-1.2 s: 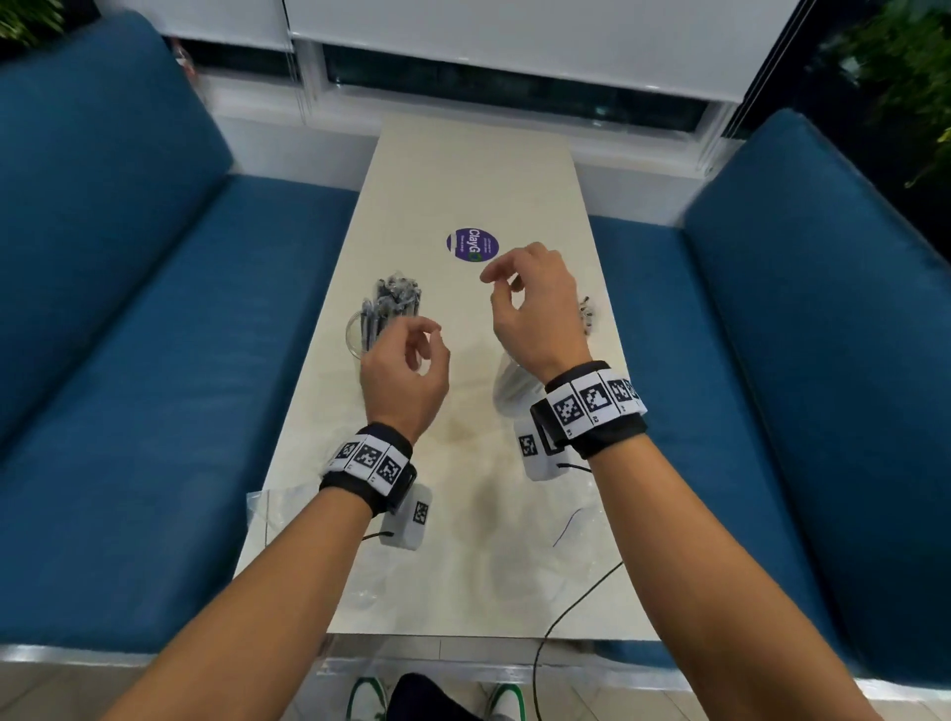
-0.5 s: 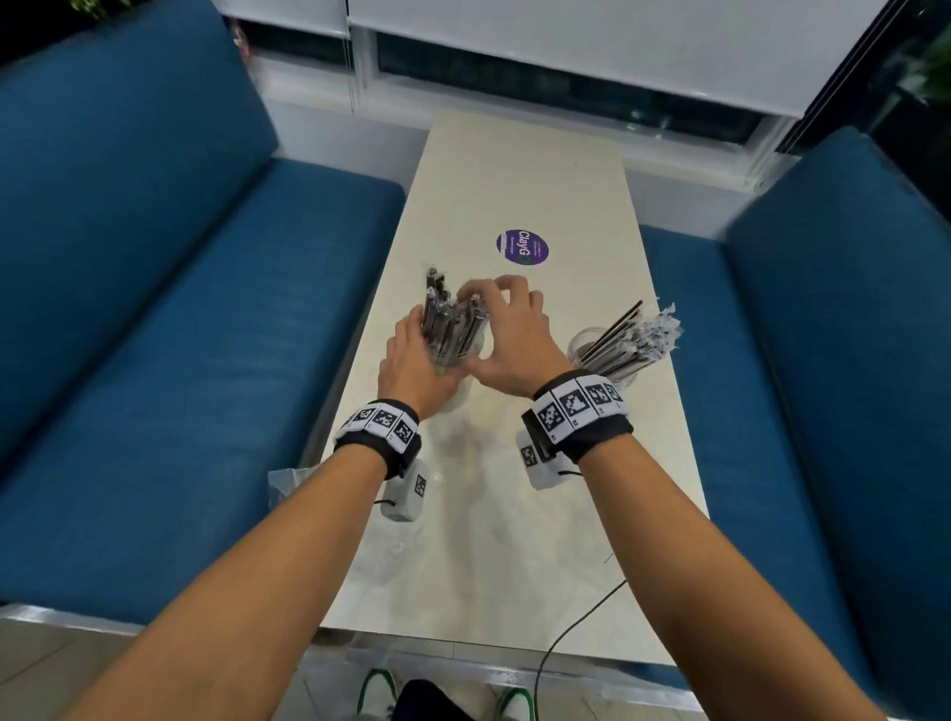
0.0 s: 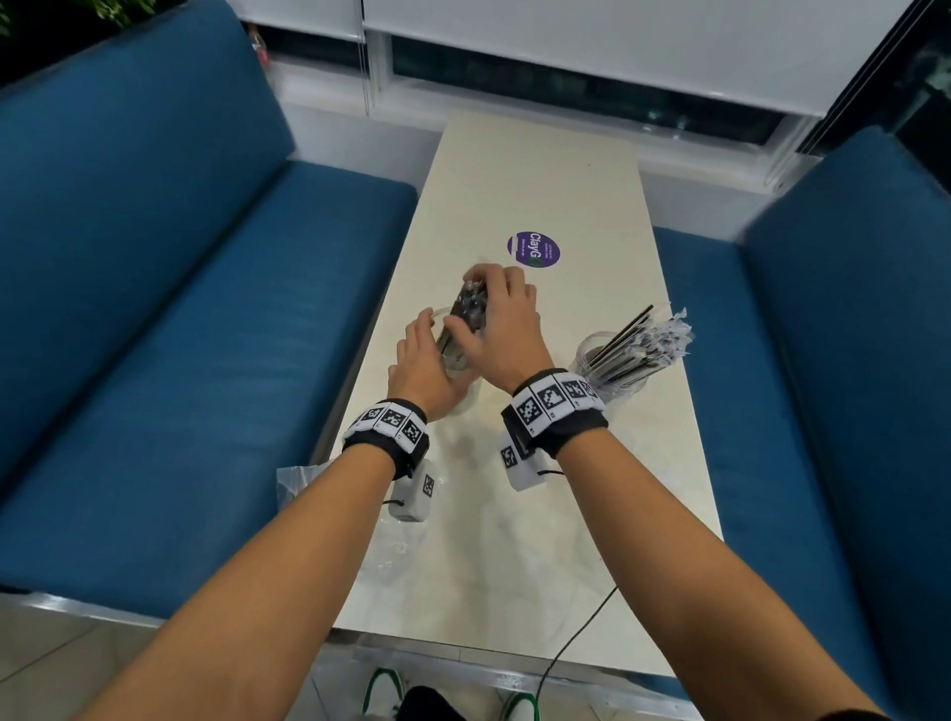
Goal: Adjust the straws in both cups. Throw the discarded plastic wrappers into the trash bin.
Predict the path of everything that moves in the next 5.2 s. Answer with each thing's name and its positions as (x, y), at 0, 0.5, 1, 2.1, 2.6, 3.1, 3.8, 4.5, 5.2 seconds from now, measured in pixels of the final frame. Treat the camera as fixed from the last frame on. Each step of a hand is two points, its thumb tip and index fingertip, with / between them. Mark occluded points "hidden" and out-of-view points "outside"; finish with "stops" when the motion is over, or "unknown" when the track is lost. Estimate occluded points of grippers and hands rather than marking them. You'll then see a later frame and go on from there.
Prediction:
clear plastic wrapper: (312, 488) (312, 488) (312, 488) (312, 488) (312, 488) (312, 488) (312, 488) (403, 538) (385, 534)
clear plastic wrapper: hidden hidden hidden hidden hidden (622, 525) (519, 531) (472, 486) hidden
left hand: (475, 369)/(426, 313) (484, 364)/(429, 314) (478, 368)/(427, 315) (478, 366)/(421, 315) (460, 370)/(434, 346) (545, 495)/(555, 487) (522, 493)/(517, 485) (381, 499)/(392, 482) (391, 507)/(404, 467)
right hand: (446, 321)/(469, 279) (460, 289)/(462, 286) (452, 319)/(454, 294) (479, 306)/(462, 307) (601, 371)/(577, 367) (576, 538)/(600, 506) (527, 477)/(533, 487) (472, 461)/(484, 450) (385, 484)/(392, 474)

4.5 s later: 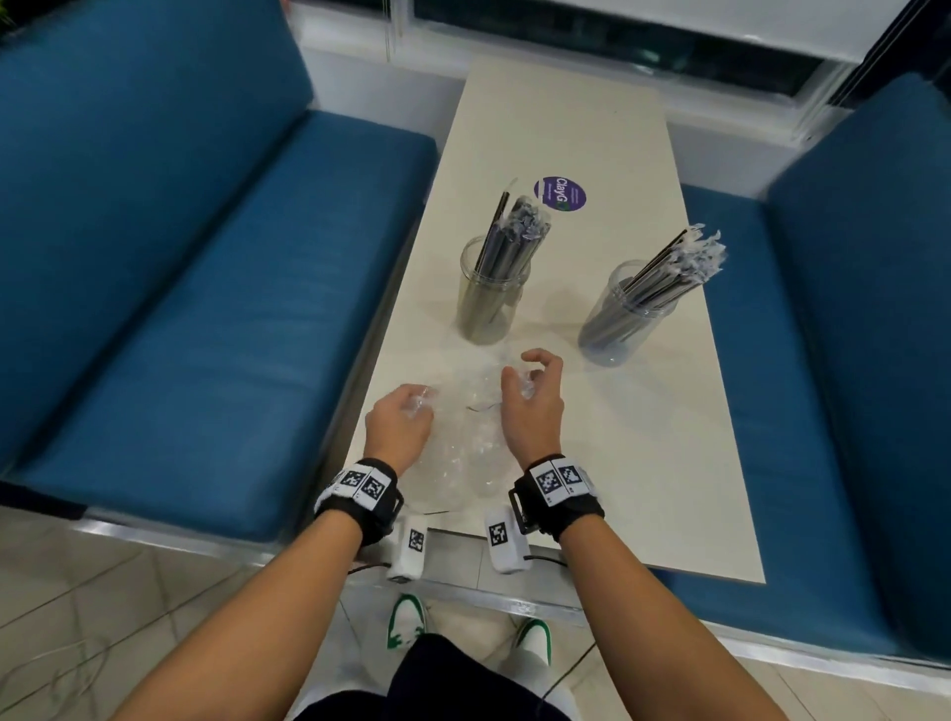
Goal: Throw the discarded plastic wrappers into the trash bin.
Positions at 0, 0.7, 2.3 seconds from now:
left hand: (426, 410)/(434, 396) (441, 407)/(450, 375) unknown
right hand: (514, 371)/(524, 363) (436, 386)/(443, 377) unknown

